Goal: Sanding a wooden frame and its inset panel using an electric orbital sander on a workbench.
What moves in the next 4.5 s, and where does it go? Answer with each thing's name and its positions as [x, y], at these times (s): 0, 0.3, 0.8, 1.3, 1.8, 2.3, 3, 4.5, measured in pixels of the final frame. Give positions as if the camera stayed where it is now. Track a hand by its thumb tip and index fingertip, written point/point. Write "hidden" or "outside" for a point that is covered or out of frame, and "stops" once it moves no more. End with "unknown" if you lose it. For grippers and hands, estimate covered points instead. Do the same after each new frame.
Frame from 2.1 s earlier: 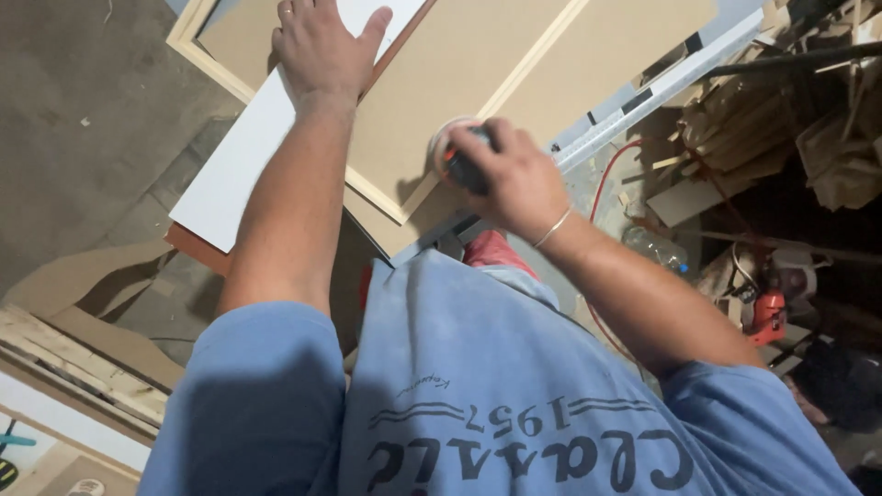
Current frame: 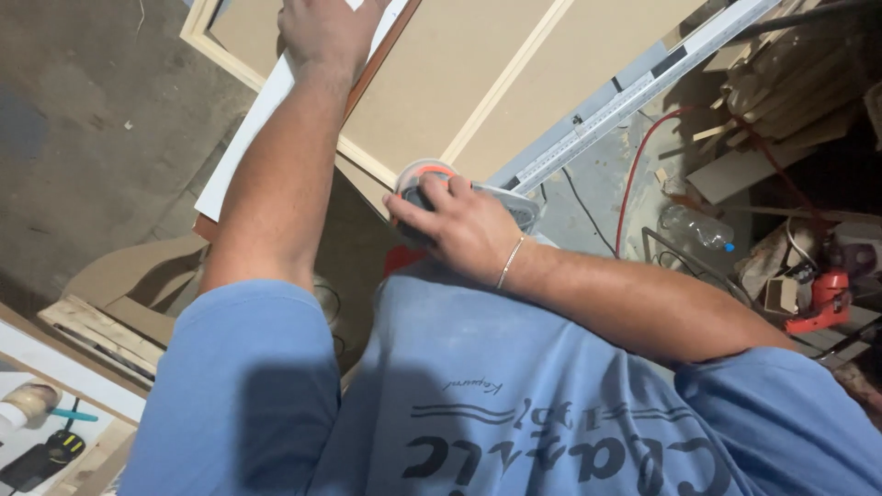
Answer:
orange and black orbital sander: [441, 197] [455, 168] [558, 38] outside outside [560, 24] [508, 107] outside
stacked white and brown boards: [289, 96] [296, 90] [329, 51] [351, 4] [349, 9] [346, 29] outside outside
left hand: outside outside outside outside outside outside outside [389, 1]/outside
right hand: [429, 235]/[387, 200] [452, 198]/[421, 154] [541, 68]/outside outside outside [543, 57]/outside [515, 150]/[481, 88] outside

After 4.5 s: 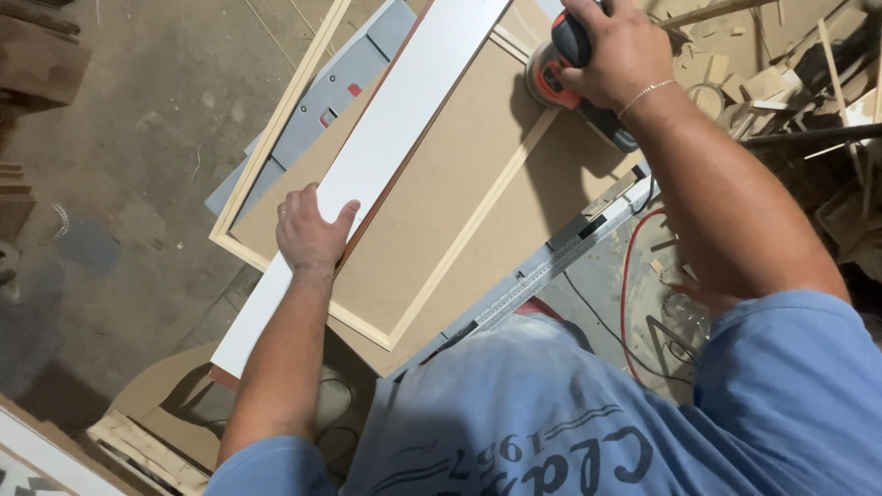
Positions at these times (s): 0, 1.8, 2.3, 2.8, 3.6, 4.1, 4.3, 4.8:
orange and black orbital sander: [568, 66] [420, 299] [441, 325] [606, 242] [593, 161] [594, 161] [592, 157] [588, 152]
stacked white and brown boards: [369, 158] hidden [309, 245] [340, 204] [367, 171] [356, 192] [336, 244] [308, 368]
right hand: [570, 75]/[571, 3] [397, 344]/[372, 302] [426, 374]/[407, 336] [592, 280]/[618, 212] [612, 191]/[606, 127] [613, 189]/[599, 128] [609, 190]/[593, 128] [596, 191]/[580, 127]

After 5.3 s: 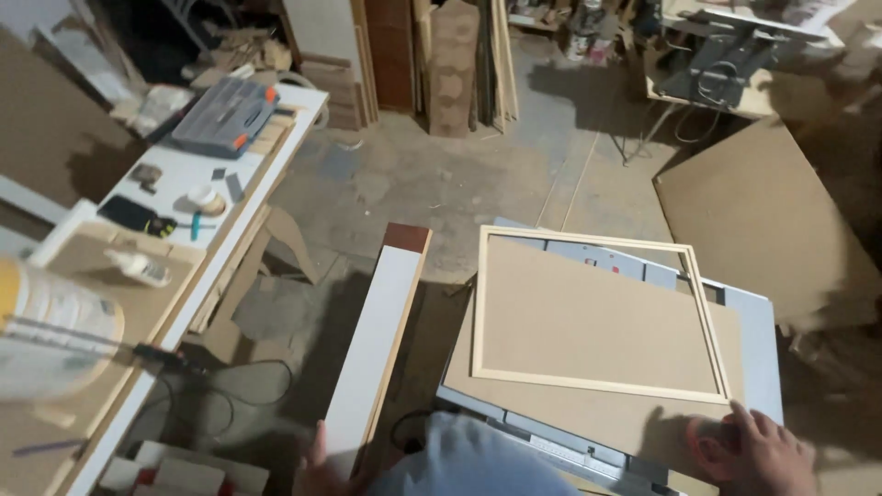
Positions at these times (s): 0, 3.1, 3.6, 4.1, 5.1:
orange and black orbital sander: [717, 441] [731, 459] [731, 459] [699, 427] [587, 387]
stacked white and brown boards: [372, 358] hidden hidden [343, 381] [343, 393]
light wooden rectangular frame: [597, 313] [551, 336] [556, 339] [556, 339] [562, 343]
right hand: [708, 439]/[728, 400] [606, 268]/[594, 276] [635, 352]/[649, 343] [693, 420]/[729, 397] [685, 420]/[684, 425]

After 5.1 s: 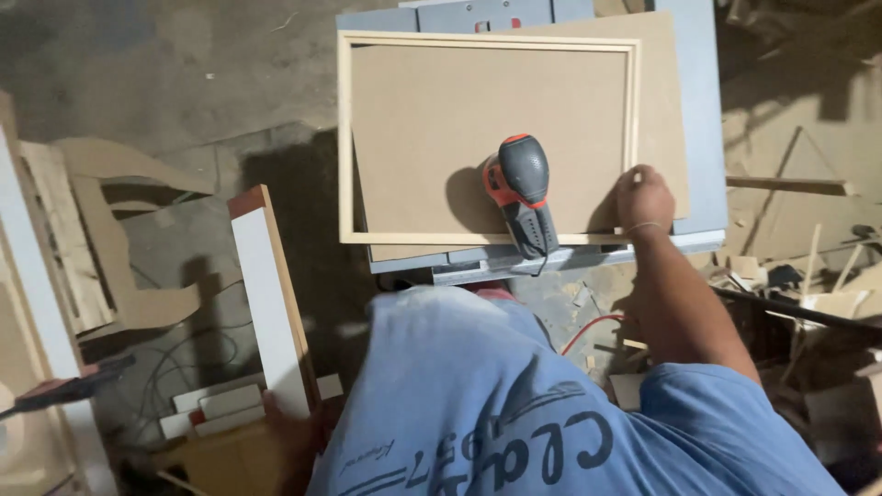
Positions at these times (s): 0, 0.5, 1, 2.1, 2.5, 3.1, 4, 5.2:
orange and black orbital sander: [521, 186] [521, 186] [521, 186] [498, 163] [610, 228] [544, 238] [613, 218] [589, 226]
stacked white and brown boards: [278, 317] [259, 303] [378, 103] [464, 83] [434, 85] [414, 81] stops
light wooden rectangular frame: [488, 139] [506, 141] [495, 154] [482, 138] stops
left hand: [327, 401]/[264, 393] [330, 364]/[259, 357] [404, 220]/[353, 137] [481, 103]/[498, 34] [486, 117]/[491, 54] [485, 247]/[500, 225] [483, 246]/[498, 219] [484, 260]/[492, 211]
right hand: [630, 172]/[630, 174] [665, 133]/[661, 132] [650, 154]/[655, 145] [499, 159]/[500, 132] [611, 221]/[654, 183] [539, 249]/[569, 204] [610, 213]/[647, 172] [584, 227]/[624, 189]

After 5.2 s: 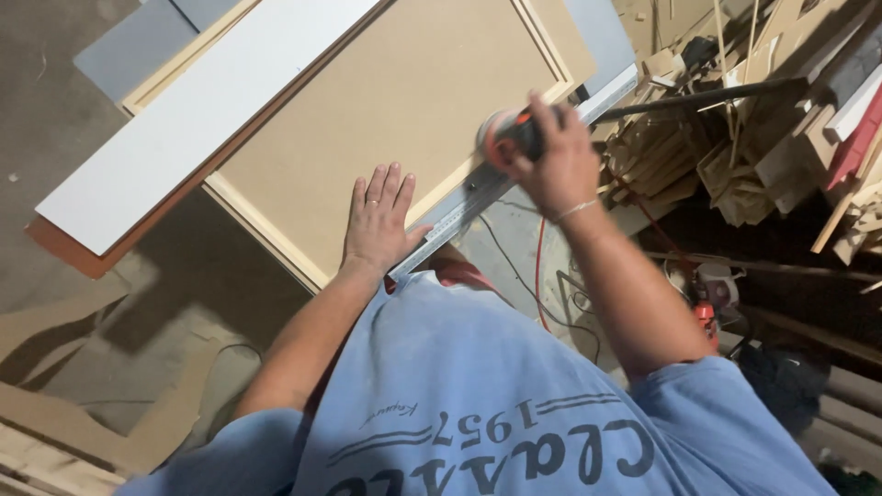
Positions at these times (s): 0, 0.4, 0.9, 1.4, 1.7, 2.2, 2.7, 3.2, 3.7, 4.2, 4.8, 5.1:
orange and black orbital sander: [513, 141] [544, 117] [460, 195] [571, 101] [513, 137] [567, 94] [544, 115] [595, 77] [589, 46] outside [594, 46] [579, 86]
left hand: [432, 230]/[411, 177] [431, 227]/[410, 173] [434, 224]/[410, 175] [429, 220]/[414, 176] [428, 220]/[428, 189] [425, 219]/[429, 193] [425, 219]/[428, 193] [440, 209]/[439, 182] [513, 157]/[510, 113] stops
right hand: [510, 156]/[529, 95] [540, 128]/[566, 63] [455, 222]/[454, 167] [576, 106]/[606, 40] [505, 157]/[522, 98] [562, 104]/[593, 46] [525, 138]/[544, 76] [581, 94]/[603, 34] [583, 67]/outside outside [601, 68]/outside [584, 115]/[585, 48]

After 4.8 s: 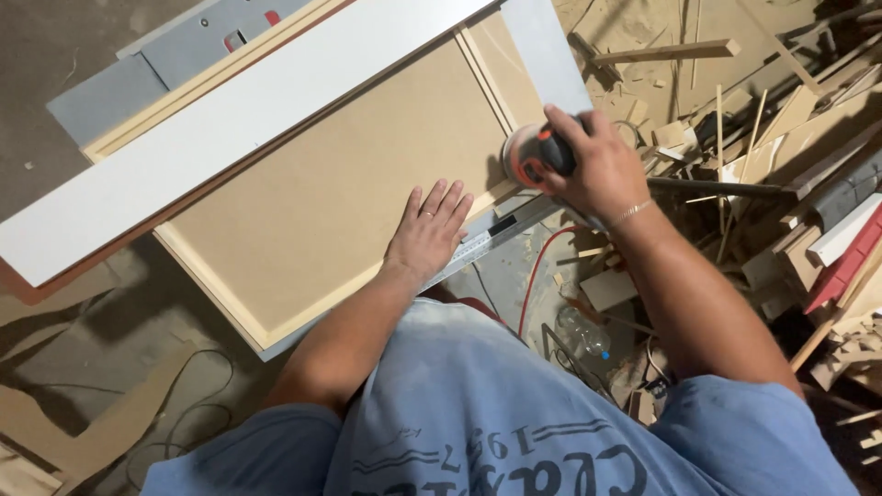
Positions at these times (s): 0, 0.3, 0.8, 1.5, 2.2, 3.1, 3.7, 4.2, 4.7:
orange and black orbital sander: [540, 156] [525, 190] [513, 192] [516, 200] [483, 229] [296, 351] [450, 244] [469, 240] [306, 336]
left hand: [467, 234]/[470, 197] [467, 234]/[466, 196] [464, 235]/[462, 194] [461, 235]/[453, 191] [268, 293]/[225, 261] [261, 293]/[219, 258] [264, 292]/[219, 263] [240, 288]/[214, 268] [253, 286]/[232, 245]
right hand: [546, 178]/[550, 113] [527, 218]/[533, 155] [512, 220]/[517, 157] [508, 219]/[523, 164] [486, 240]/[496, 180] [298, 370]/[277, 327] [449, 255]/[452, 195] [467, 246]/[487, 181] [310, 348]/[305, 297]

